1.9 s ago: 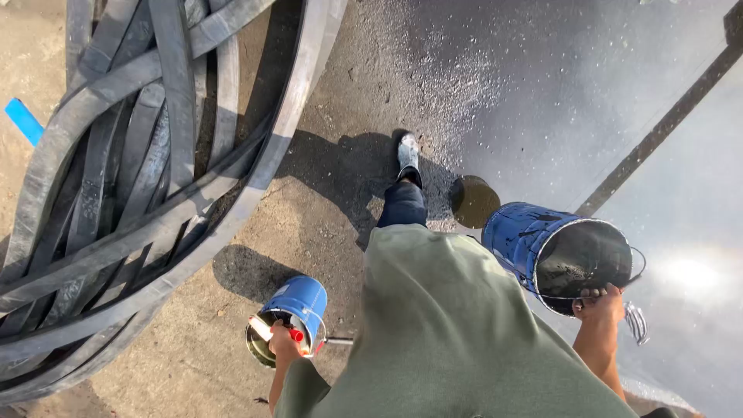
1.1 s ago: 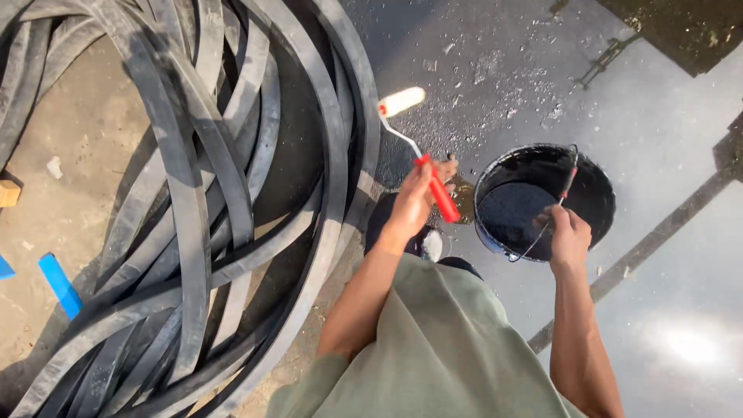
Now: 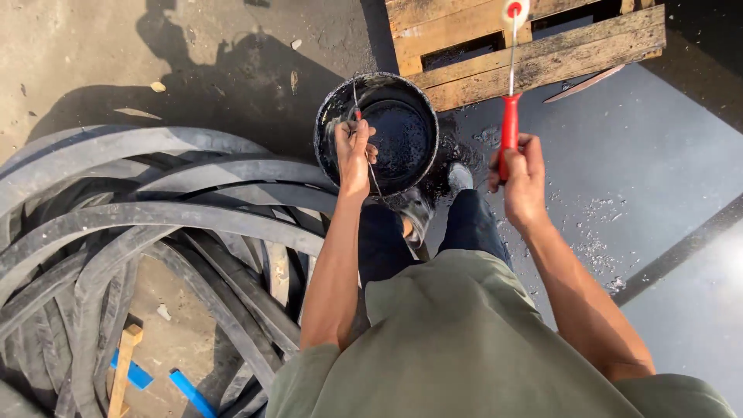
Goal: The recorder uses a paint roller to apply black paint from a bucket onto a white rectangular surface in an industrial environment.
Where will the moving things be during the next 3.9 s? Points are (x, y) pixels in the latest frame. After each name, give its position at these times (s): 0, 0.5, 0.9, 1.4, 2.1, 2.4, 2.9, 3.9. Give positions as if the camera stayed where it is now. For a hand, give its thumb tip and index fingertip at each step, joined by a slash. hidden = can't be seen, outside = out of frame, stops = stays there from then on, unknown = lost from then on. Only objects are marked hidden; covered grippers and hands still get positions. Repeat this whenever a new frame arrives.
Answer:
blue paint-stained bucket: (376, 135) (431, 42) (434, 25) stops
red-handled paint roller: (511, 93) (466, 91) outside outside outside outside outside outside
left hand: (360, 121)/(362, 128) (412, 0)/outside (420, 6)/outside (116, 52)/(121, 59) (128, 45)/(138, 58) outside outside outside
right hand: (510, 150)/(508, 145) (443, 118)/(450, 129) (419, 8)/(431, 11) outside outside outside/(387, 2) outside outside

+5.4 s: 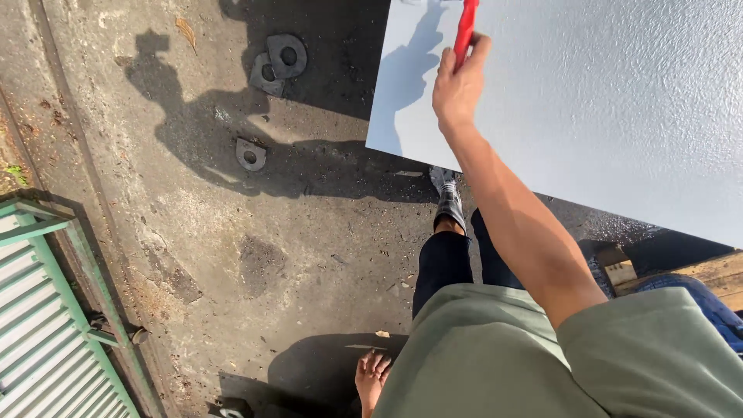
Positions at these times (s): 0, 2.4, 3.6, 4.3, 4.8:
red-handled paint roller: (467, 21) (445, 24) (428, 90) outside (441, 32)
right hand: (448, 46)/(468, 31) (434, 86)/(458, 47) (420, 138)/(442, 97) (474, 38)/outside (441, 77)/(448, 55)

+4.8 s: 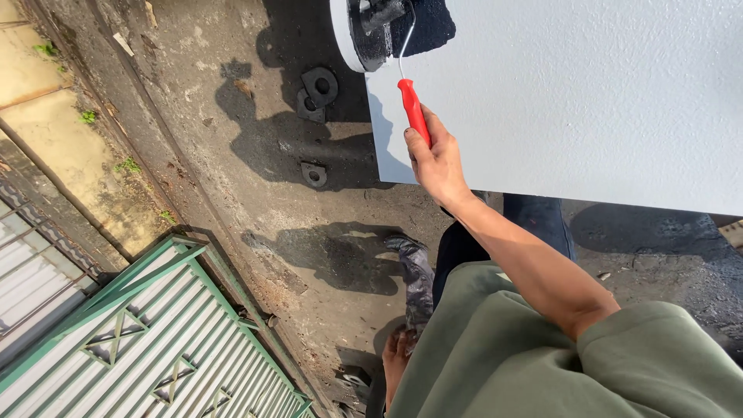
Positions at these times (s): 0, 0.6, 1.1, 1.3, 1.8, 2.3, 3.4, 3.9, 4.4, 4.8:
red-handled paint roller: (403, 79) (400, 67) (387, 73) (386, 79) (376, 69) (408, 83) (446, 97) (459, 58) (377, 22) (372, 40)
left hand: (405, 322)/(409, 316) (410, 327)/(410, 321) (402, 324)/(405, 319) (397, 323)/(401, 318) (394, 324)/(396, 317) (382, 314)/(387, 307) (389, 309)/(393, 301) (381, 307)/(384, 298) (408, 321)/(413, 315) (402, 314)/(407, 306)
right hand: (408, 122)/(418, 93) (401, 118)/(408, 93) (390, 124)/(401, 95) (384, 126)/(397, 96) (369, 129)/(381, 102) (410, 128)/(417, 100) (469, 123)/(472, 108) (453, 83)/(451, 73) (375, 53)/(390, 51) (371, 72)/(383, 78)

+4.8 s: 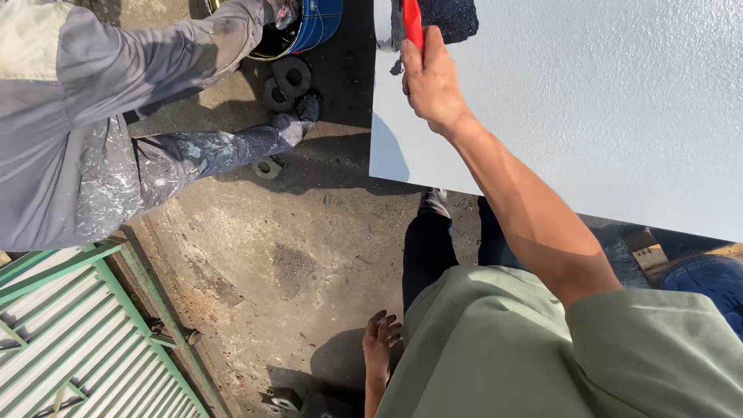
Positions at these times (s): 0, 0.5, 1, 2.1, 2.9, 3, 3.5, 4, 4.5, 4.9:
red-handled paint roller: (412, 21) (413, 40) (412, 111) (402, 118) (405, 134) (398, 118) (396, 117) (390, 125) (425, 41) outside
left hand: (383, 327)/(385, 320) (344, 328)/(349, 323) (328, 312)/(334, 306) (324, 310)/(330, 302) (320, 309)/(326, 302) (319, 307)/(324, 301) (317, 312)/(322, 303) (317, 310)/(323, 301) (318, 293)/(323, 286) (336, 276)/(340, 271)
right hand: (406, 53)/(413, 64) (409, 80)/(407, 93) (402, 154)/(411, 153) (395, 147)/(394, 155) (388, 152)/(393, 159) (380, 155)/(387, 160) (386, 151)/(388, 161) (382, 152)/(383, 162) (416, 43)/(420, 60) (414, 39)/(425, 51)

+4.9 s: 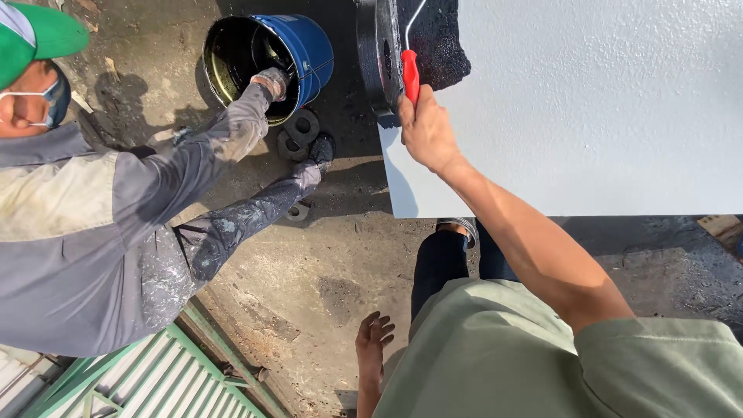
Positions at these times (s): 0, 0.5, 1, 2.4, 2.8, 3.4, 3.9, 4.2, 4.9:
red-handled paint roller: (409, 52) (445, 64) (415, 25) (495, 27) (527, 117) (459, 87) (462, 74) (455, 43) hidden
left hand: (377, 320)/(379, 311) (371, 315)/(373, 304) (388, 311)/(389, 300) (391, 333)/(393, 322) (391, 315)/(393, 305) (381, 326)/(385, 318) (379, 318)/(381, 309) (382, 306)/(384, 298) (377, 308)/(379, 298)
right hand: (399, 95)/(413, 100) (451, 97)/(421, 123) (418, 30)/(405, 53) (483, 54)/(500, 25) (530, 175)/(521, 160) (469, 115)/(467, 89) (471, 99)/(470, 67) (468, 81)/(466, 39) (462, 91)/(464, 65)

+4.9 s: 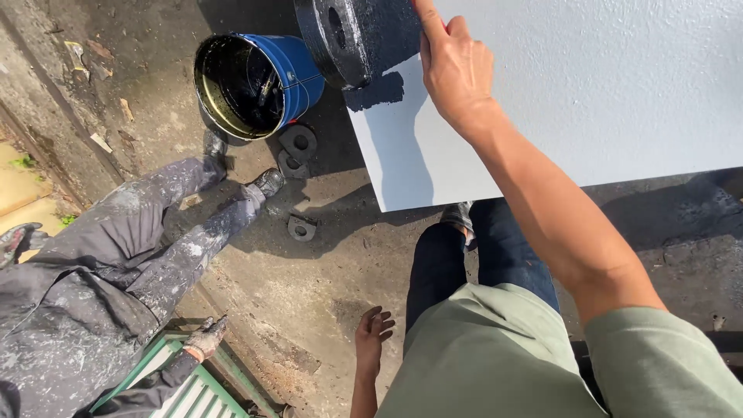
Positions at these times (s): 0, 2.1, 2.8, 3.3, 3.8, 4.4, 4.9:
red-handled paint roller: hidden outside outside (636, 245) (308, 160) (277, 94) (290, 102)
right hand: (425, 40)/(419, 5) outside unknown

